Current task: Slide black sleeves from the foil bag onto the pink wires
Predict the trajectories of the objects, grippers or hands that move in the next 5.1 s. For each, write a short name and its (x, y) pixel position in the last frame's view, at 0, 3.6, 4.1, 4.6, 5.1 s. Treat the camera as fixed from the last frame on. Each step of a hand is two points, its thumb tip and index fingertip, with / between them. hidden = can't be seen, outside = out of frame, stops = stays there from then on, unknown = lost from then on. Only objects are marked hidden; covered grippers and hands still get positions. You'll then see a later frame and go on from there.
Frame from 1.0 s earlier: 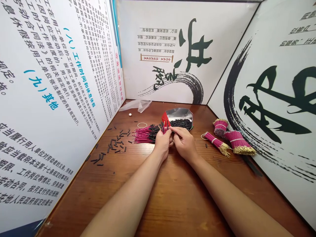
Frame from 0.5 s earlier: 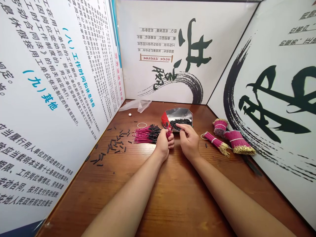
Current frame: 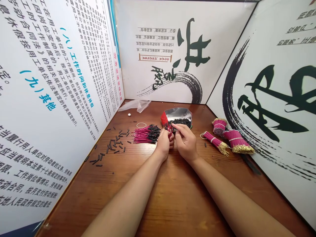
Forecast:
right hand: (178, 132)/(170, 126) (178, 128)/(177, 122) (178, 128)/(177, 124) (180, 129)/(173, 123) (178, 132)/(170, 128)

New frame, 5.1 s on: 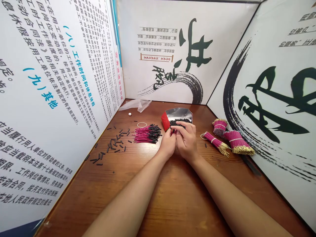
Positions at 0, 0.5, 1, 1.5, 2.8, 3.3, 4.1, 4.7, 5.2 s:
small bunch of pink wires with black sleeves: (173, 131) (169, 128) (168, 128) (169, 128) (169, 128) (172, 129) (168, 127) (167, 128) (171, 129)
left hand: (177, 132)/(181, 130) (172, 134)/(170, 134) (175, 135)/(170, 133) (175, 135)/(169, 133) (174, 135)/(169, 133) (177, 134)/(173, 133) (174, 133)/(169, 133) (175, 133)/(170, 132) (178, 134)/(172, 133)
right hand: (179, 132)/(170, 128) (177, 130)/(173, 130) (181, 130)/(178, 125) (176, 136)/(173, 133) (183, 129)/(178, 127) (182, 131)/(179, 130) (186, 152)/(193, 156) (180, 126)/(183, 133) unknown

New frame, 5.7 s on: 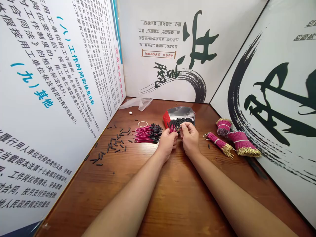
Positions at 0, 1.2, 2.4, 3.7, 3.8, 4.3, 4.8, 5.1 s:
left hand: (179, 134)/(174, 133) (179, 134)/(176, 131) (176, 131)/(171, 131) (177, 132)/(171, 132) (177, 132)/(171, 132) (177, 133)/(171, 132) (171, 131)/(173, 131) (173, 133)/(174, 131)
right hand: (182, 124)/(182, 127) (183, 123)/(182, 127) (173, 128)/(175, 125) (175, 133)/(173, 127) (175, 133)/(172, 128) (177, 131)/(176, 124) (183, 125)/(179, 124) (181, 127)/(179, 122)

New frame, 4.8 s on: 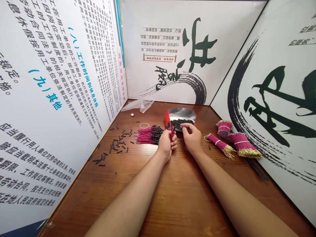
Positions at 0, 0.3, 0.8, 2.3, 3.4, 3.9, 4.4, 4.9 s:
small bunch of pink wires with black sleeves: (171, 132) (172, 130) (173, 133) (171, 129) (172, 130) (173, 130) (163, 122) hidden
left hand: (172, 132)/(174, 133) (174, 135)/(175, 132) (173, 132)/(177, 132) (179, 129)/(174, 132) (176, 136)/(174, 133) (177, 135)/(176, 135) (161, 126)/(162, 130) (148, 133)/(150, 131)
right hand: (183, 127)/(180, 126) (182, 128)/(180, 123) (183, 128)/(181, 125) (176, 129)/(177, 127) (181, 130)/(179, 127) stops

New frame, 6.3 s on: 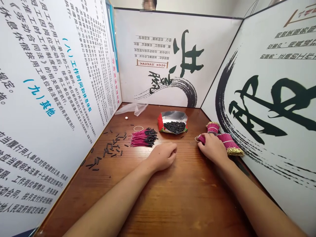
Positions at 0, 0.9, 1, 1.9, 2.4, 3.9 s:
slim banded bundle of pink wires: (204, 140) (175, 148) (175, 148) (180, 143) stops
left hand: (172, 154)/(172, 156) (171, 140)/(169, 136) (172, 141)/(171, 137) (180, 152)/(176, 150) (180, 150)/(177, 152) (180, 151)/(176, 149)
right hand: (201, 140)/(202, 135) (172, 139)/(168, 139) (172, 139)/(169, 141) (182, 134)/(180, 136) (185, 132)/(181, 138) (188, 131)/(183, 138)

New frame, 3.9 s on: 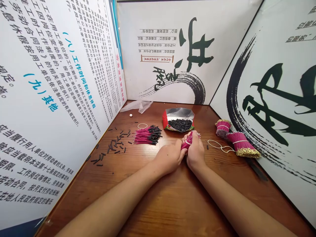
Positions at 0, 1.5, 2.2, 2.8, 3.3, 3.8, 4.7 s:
slim banded bundle of pink wires: (188, 142) (190, 144) (197, 141) (200, 141) (208, 138) (216, 130) (211, 131)
small bunch of bare pink wires: hidden hidden (187, 151) (183, 145) (179, 136) (178, 135) (176, 136)
left hand: (185, 150)/(182, 148) (187, 155)/(181, 154) (185, 155)/(181, 154) (183, 150)/(181, 152) (179, 142)/(177, 148) (179, 141)/(178, 147) (176, 143)/(176, 144)
right hand: (194, 129)/(189, 136) (201, 125)/(194, 137) (207, 126)/(202, 135) (211, 125)/(204, 134) (209, 120)/(208, 133) (208, 117)/(210, 127) (206, 133)/(209, 134)

